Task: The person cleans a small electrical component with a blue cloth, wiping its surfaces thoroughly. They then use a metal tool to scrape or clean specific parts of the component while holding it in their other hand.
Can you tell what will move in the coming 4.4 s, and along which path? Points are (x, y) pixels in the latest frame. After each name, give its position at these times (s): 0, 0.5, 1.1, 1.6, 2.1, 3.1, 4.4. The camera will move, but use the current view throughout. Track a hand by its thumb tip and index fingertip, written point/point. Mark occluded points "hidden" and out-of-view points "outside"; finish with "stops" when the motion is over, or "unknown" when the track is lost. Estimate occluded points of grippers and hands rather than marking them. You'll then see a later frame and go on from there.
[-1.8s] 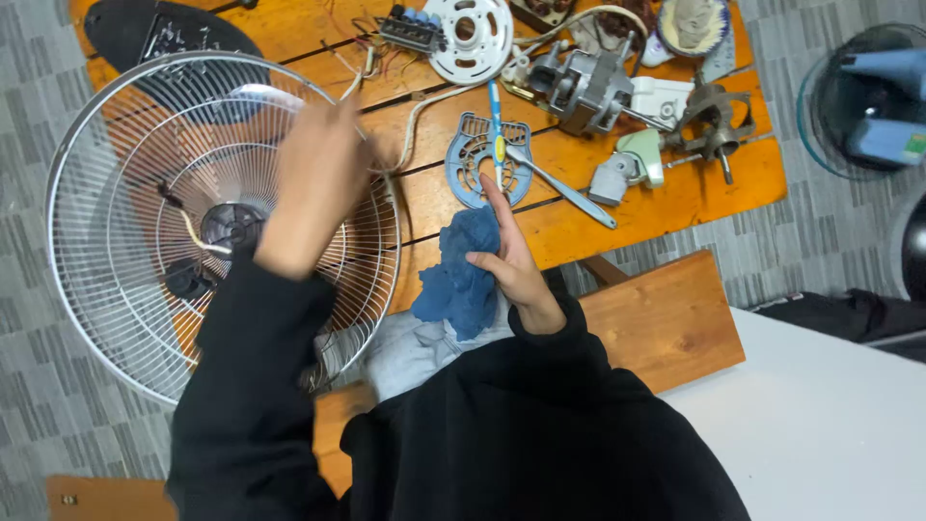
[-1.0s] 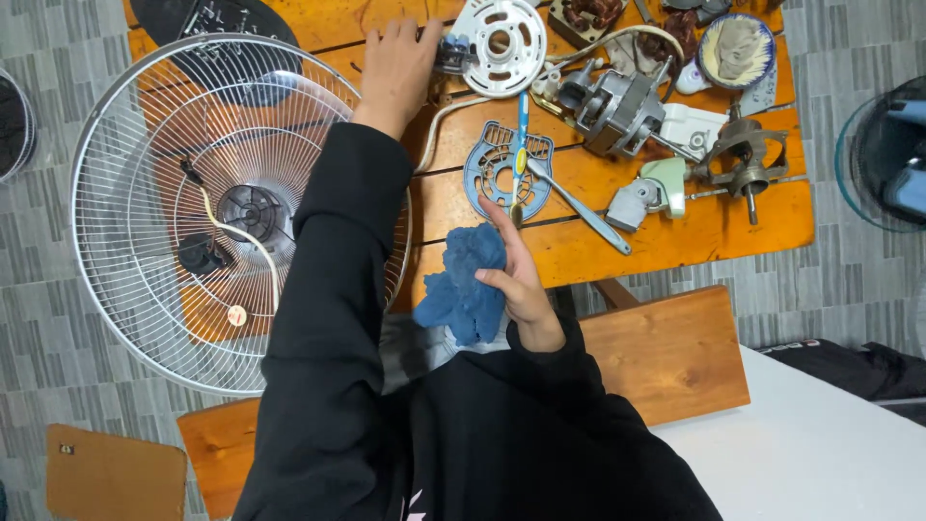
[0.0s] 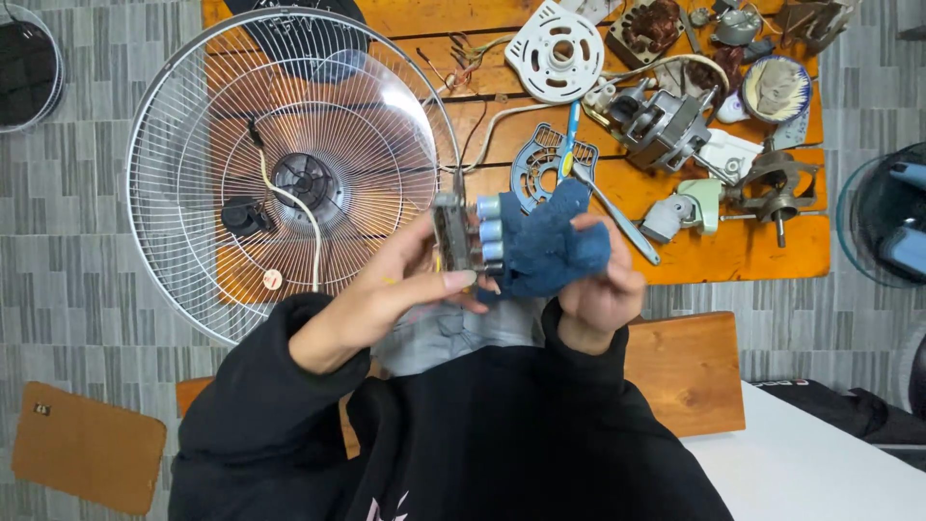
blue cloth: (546, 246) (519, 264) (512, 249) (516, 255) (515, 256) (521, 261) (521, 272)
push-button switch assembly with blue buttons: (463, 243) (453, 283) (487, 279) (488, 289) (493, 283) (481, 290) (494, 292)
left hand: (467, 281)/(489, 229) (460, 287)/(474, 274) (511, 288)/(495, 265) (510, 308)/(496, 276) (509, 299)/(496, 270) (508, 286)/(500, 263) (519, 280)/(501, 251)
right hand: (611, 270)/(576, 219) (538, 302)/(586, 265) (526, 268)/(520, 260) (535, 276)/(543, 289) (542, 257)/(560, 257) (533, 269)/(550, 247) (556, 238)/(556, 216)

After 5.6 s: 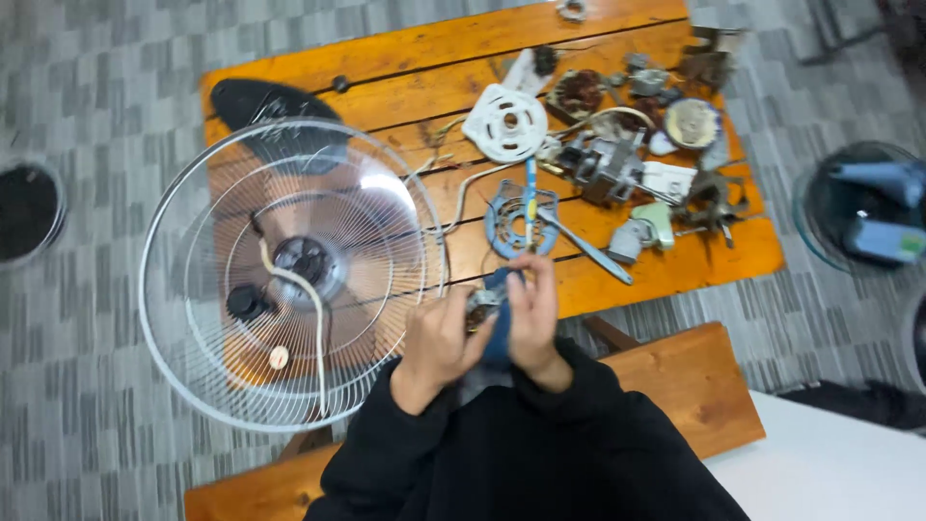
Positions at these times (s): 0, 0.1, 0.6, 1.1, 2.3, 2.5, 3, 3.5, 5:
blue cloth: (499, 316) (491, 312) (482, 326) (485, 301) (486, 305) (488, 300) (482, 300) (482, 299) (486, 285)
push-button switch assembly with blue buttons: (483, 302) (469, 299) (455, 294) (459, 289) (471, 298) (463, 296) (457, 297) (459, 284) (456, 279)
left hand: (492, 318)/(478, 292) (475, 308)/(478, 294) (461, 286)/(467, 290) (472, 295)/(465, 295) (486, 305)/(467, 293) (474, 298)/(474, 293) (474, 299)/(469, 302) (473, 284)/(468, 279) (457, 276)/(468, 283)
right hand: (521, 275)/(518, 261) (501, 293)/(508, 276) (490, 281)/(495, 265) (492, 285)/(504, 250) (499, 260)/(495, 232) (486, 296)/(488, 289) (482, 298)/(491, 274) (475, 277)/(486, 256) (487, 300)/(499, 277)

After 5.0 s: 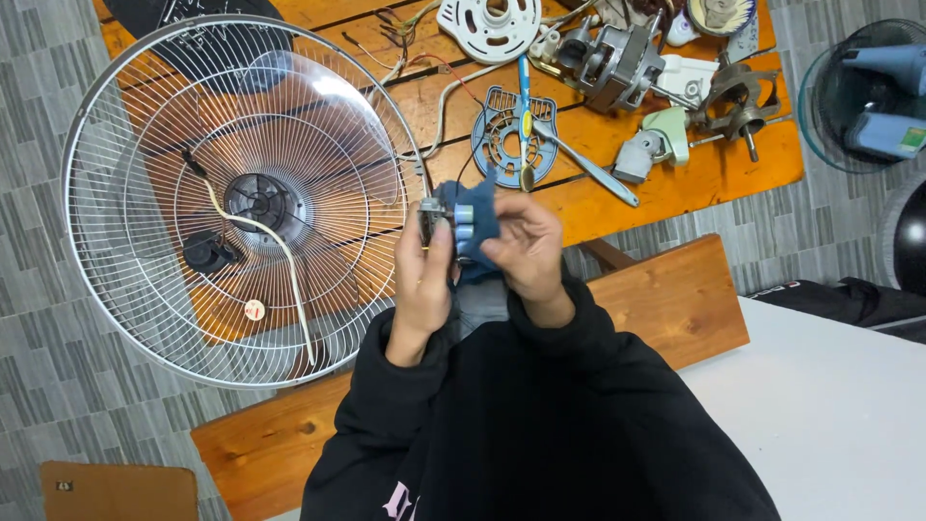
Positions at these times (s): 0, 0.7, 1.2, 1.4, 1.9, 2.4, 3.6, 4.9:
blue cloth: (477, 224) (468, 222) (504, 231) (502, 241) (486, 257) (481, 260) (480, 228) (482, 246)
push-button switch assembly with blue buttons: (443, 226) (451, 244) (463, 247) (440, 246) (453, 241) (448, 234) (452, 223) (458, 229)
left hand: (444, 223)/(457, 228) (465, 259)/(452, 235) (471, 260)/(468, 242) (447, 250)/(452, 237) (466, 254)/(462, 231) (462, 247)/(453, 229) (463, 229)/(454, 217) (466, 232)/(455, 230)
right hand: (480, 243)/(492, 214) (483, 246)/(469, 230) (545, 210)/(521, 221) (539, 212)/(528, 222) (485, 245)/(484, 228) (480, 243)/(479, 218) (484, 221)/(479, 214) (504, 209)/(491, 248)

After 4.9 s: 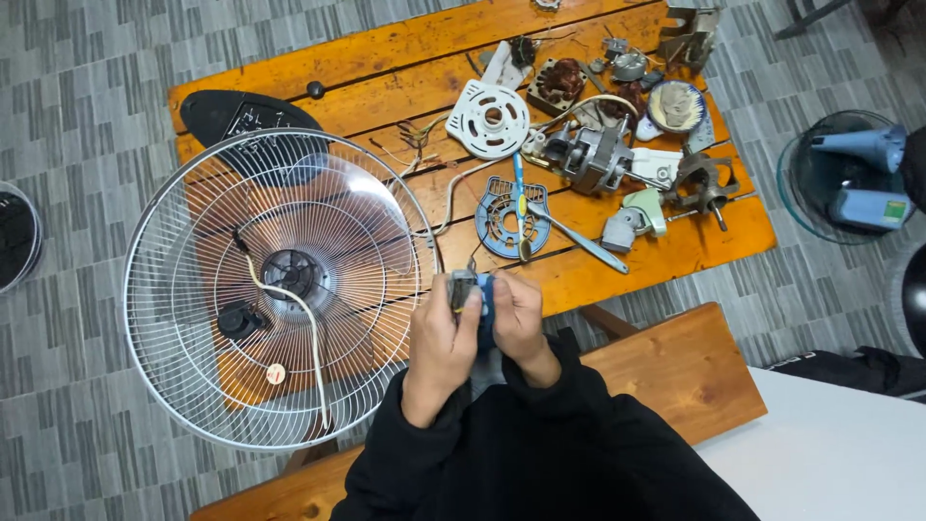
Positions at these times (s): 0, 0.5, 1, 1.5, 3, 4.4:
blue cloth: (488, 307) (486, 319) (485, 321) (490, 326) (489, 311) (477, 313)
right hand: (505, 274)/(496, 309) (482, 293)/(481, 304) (483, 295)/(488, 300) (501, 282)/(495, 312) (483, 292)/(479, 287) (466, 304)/(471, 294)

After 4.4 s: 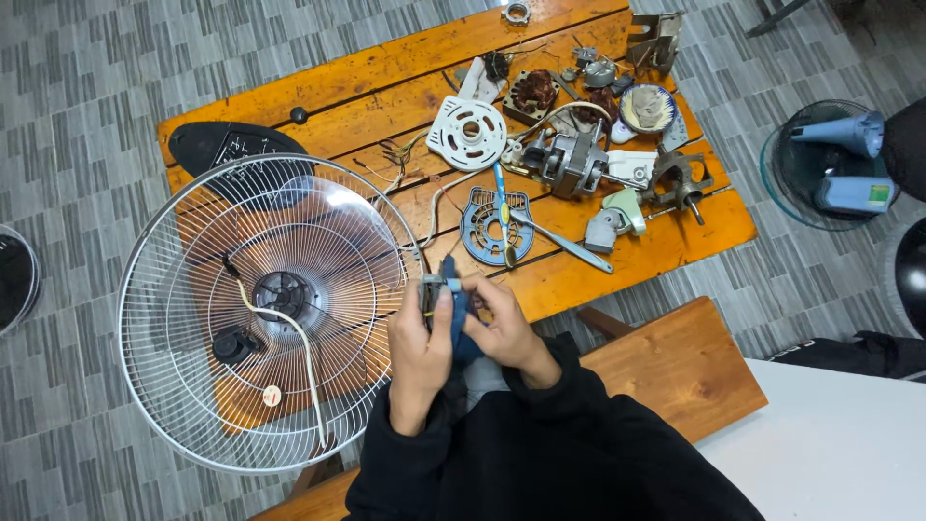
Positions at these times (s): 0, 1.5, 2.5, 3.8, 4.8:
blue cloth: (462, 321) (468, 323) (476, 336) (469, 330) (470, 329)
push-button switch assembly with blue buttons: (435, 297) (440, 300) (453, 308) (440, 309) (428, 303)
left hand: (443, 293)/(438, 298) (444, 296)/(449, 299) (441, 282)/(460, 306) (448, 307)/(447, 313) (422, 305)/(432, 302)
right hand: (450, 313)/(456, 303) (459, 313)/(461, 301) (480, 297)/(473, 315) (473, 309)/(462, 309) (448, 330)/(451, 312)

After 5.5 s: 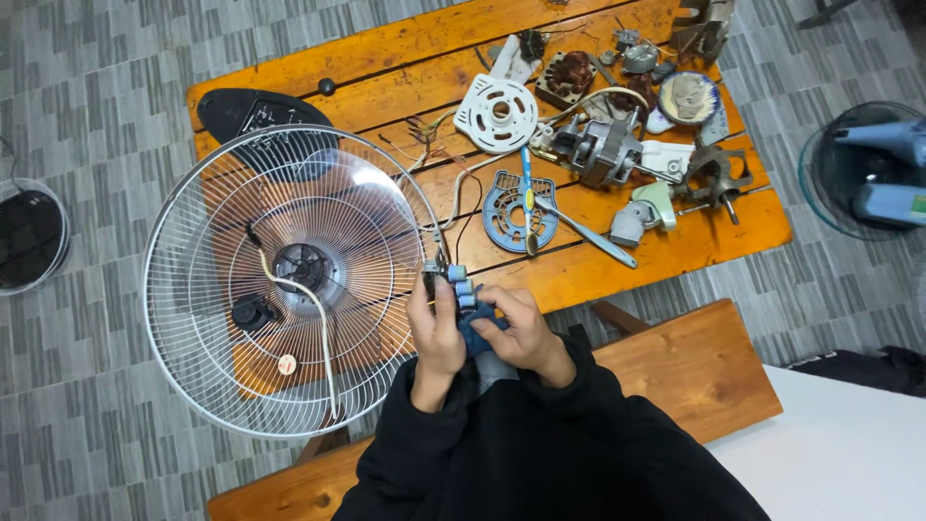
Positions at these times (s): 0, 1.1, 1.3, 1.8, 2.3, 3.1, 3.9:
blue cloth: (479, 330) (492, 348) (498, 353) (494, 357) (499, 344) (500, 271) (498, 259)
push-button switch assembly with blue buttons: (449, 288) (471, 289) (479, 290) (479, 293) (459, 283) (466, 286) (477, 283)
left hand: (438, 282)/(457, 286) (459, 280)/(487, 277) (469, 285)/(504, 279) (474, 278)/(492, 275) (446, 273)/(454, 263) (485, 283)/(467, 245) (489, 290)/(482, 242)
right hand: (468, 315)/(472, 305) (488, 328)/(469, 303) (495, 332)/(488, 315) (492, 332)/(493, 308) (491, 313)/(471, 295) (513, 285)/(525, 263) (513, 267)/(506, 250)

